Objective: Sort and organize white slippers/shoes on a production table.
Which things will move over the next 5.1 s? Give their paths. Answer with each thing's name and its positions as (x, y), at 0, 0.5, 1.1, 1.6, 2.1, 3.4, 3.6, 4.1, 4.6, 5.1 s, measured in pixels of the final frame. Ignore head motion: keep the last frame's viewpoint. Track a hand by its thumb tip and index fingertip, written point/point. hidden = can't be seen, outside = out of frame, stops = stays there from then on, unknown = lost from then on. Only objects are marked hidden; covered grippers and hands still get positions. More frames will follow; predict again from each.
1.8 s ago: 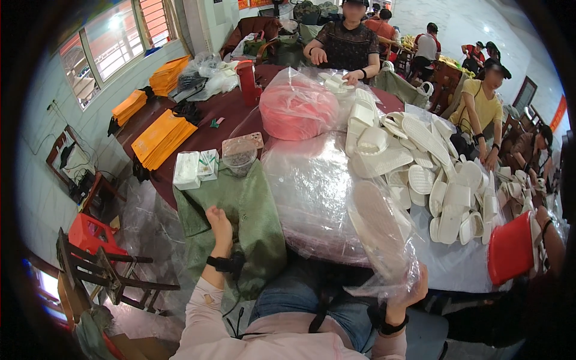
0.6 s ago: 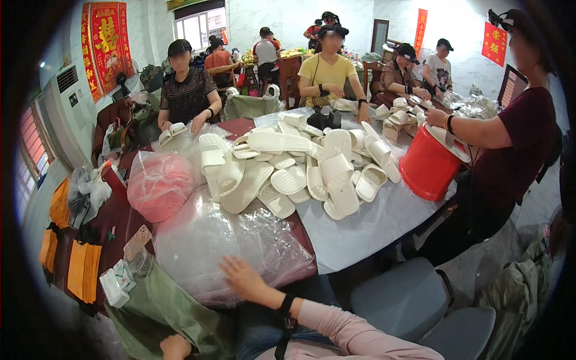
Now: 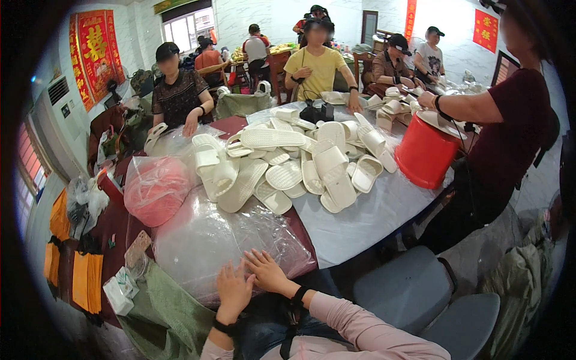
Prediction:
white slipper: (335, 178) (335, 178) (334, 176) (328, 182) (318, 174) (273, 230) (274, 229) (272, 229) (272, 224) (271, 233)
white slipper: (330, 142) (330, 142) (330, 142) (329, 143) (310, 136) (239, 259) (239, 256) (240, 257) (243, 251) (240, 260)
left hand: (252, 277)/(241, 263) (261, 272)/(253, 259) (263, 273)/(254, 260) (263, 274)/(256, 261) (266, 269)/(258, 257) (257, 276)/(249, 260) (257, 274)/(248, 257) (259, 275)/(251, 258) (264, 268)/(257, 255) (269, 281)/(263, 265)
right hand: (249, 272)/(245, 257) (298, 224)/(302, 213) (334, 187)/(351, 173) (340, 172)/(345, 176) (335, 159)/(332, 160) (305, 255)/(301, 237) (305, 254)/(301, 236) (306, 253)/(303, 236) (308, 247)/(304, 231) (308, 253)/(306, 236)

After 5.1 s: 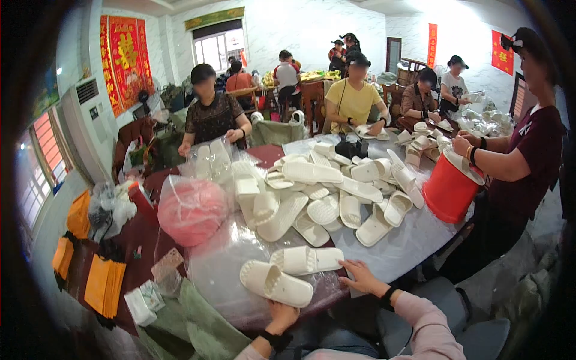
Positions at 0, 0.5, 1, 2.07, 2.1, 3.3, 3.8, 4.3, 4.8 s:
white slipper: (308, 260) (305, 256) (300, 260) (298, 268) (299, 267) (312, 298) (301, 306) stops
white slipper: (275, 283) (275, 283) (278, 290) (281, 293) (282, 292) (308, 324) (301, 328) stops
left hand: (299, 304)/(294, 289) (301, 313)/(300, 299) outside (263, 359)/(267, 359) (262, 359)/(266, 358) (252, 306)/(247, 292) (239, 290)/(239, 273) (248, 296)/(248, 275) (256, 299)/(256, 281)
right hand: (340, 279)/(339, 264) (288, 269)/(284, 270) (277, 280)/(277, 267) (286, 284)/(274, 268) (287, 284)/(275, 268) (313, 316)/(298, 302) (306, 323)/(290, 310) stops

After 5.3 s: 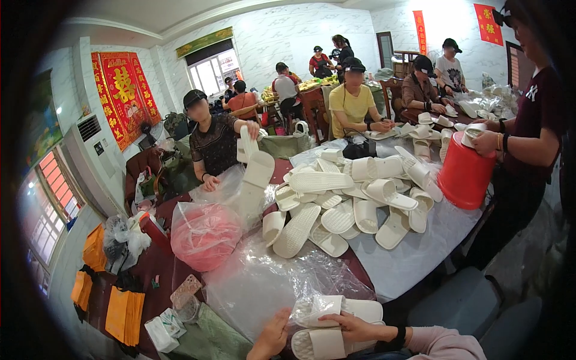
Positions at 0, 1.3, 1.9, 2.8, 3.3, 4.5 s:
white slipper: (338, 310) (340, 282) (325, 285) (320, 285) (323, 283) (318, 268)
white slipper: (329, 342) (309, 304) (300, 308) (297, 306) (289, 287) (294, 287)
clear plastic bag: (292, 283) (316, 274) (314, 278) (318, 289) stops
left hand: (289, 328)/(289, 310) (349, 344)/(356, 327) (303, 316)/(286, 308) (302, 320)/(288, 305) (309, 322)/(293, 305) (317, 319)/(294, 307)
right hand: (332, 335)/(318, 323) (325, 309)/(323, 287) (315, 304)/(310, 284) (325, 337)/(312, 320) (318, 318)/(311, 305) (337, 304)/(341, 293)

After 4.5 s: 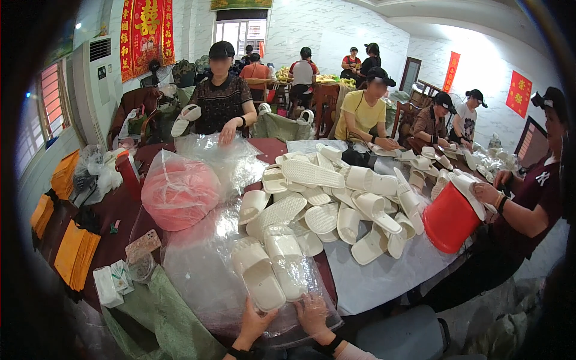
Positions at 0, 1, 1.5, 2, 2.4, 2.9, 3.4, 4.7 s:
white slipper: (287, 262) (288, 263) (286, 262) (287, 262) (286, 262) (288, 263) (288, 263) (293, 251)
left hand: (272, 313)/(251, 294) (276, 310)/(254, 290) (276, 311)/(256, 292) (277, 311)/(258, 293) (277, 311)/(259, 294) (276, 311)/(256, 291) (276, 311)/(258, 293) (276, 297)/(266, 279)
right hand: (296, 303)/(303, 294) (292, 317)/(291, 302) (291, 318)/(290, 302) (291, 318)/(290, 302) (291, 318)/(290, 302) (298, 333)/(294, 318) (336, 297)/(340, 291) (271, 318)/(271, 306)

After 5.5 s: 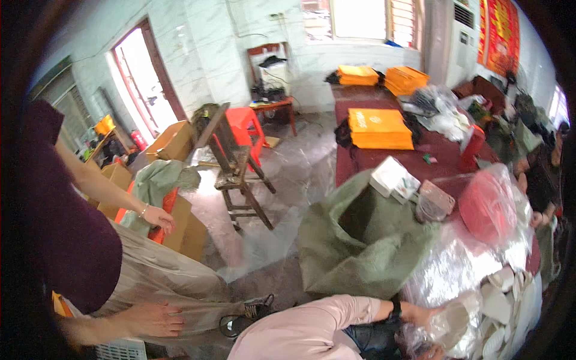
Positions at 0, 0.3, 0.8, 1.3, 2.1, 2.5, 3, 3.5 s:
white slipper: (459, 326) (457, 322) (470, 288) (389, 194) (373, 223) (365, 218) (357, 227) hidden
white slipper: (449, 318) (452, 309) (480, 242) (375, 195) (368, 215) (360, 216) (357, 221) hidden
clear plastic bag: (445, 327) (448, 319) (471, 282) (387, 203) (372, 223) (366, 217) (358, 227) hidden
left hand: (426, 331)/(449, 306) (426, 330)/(446, 304) (433, 321)/(445, 280) (387, 226)/(372, 207) (371, 231)/(375, 221) (371, 222)/(377, 219) (369, 233)/(370, 238) (369, 240)/(342, 242)

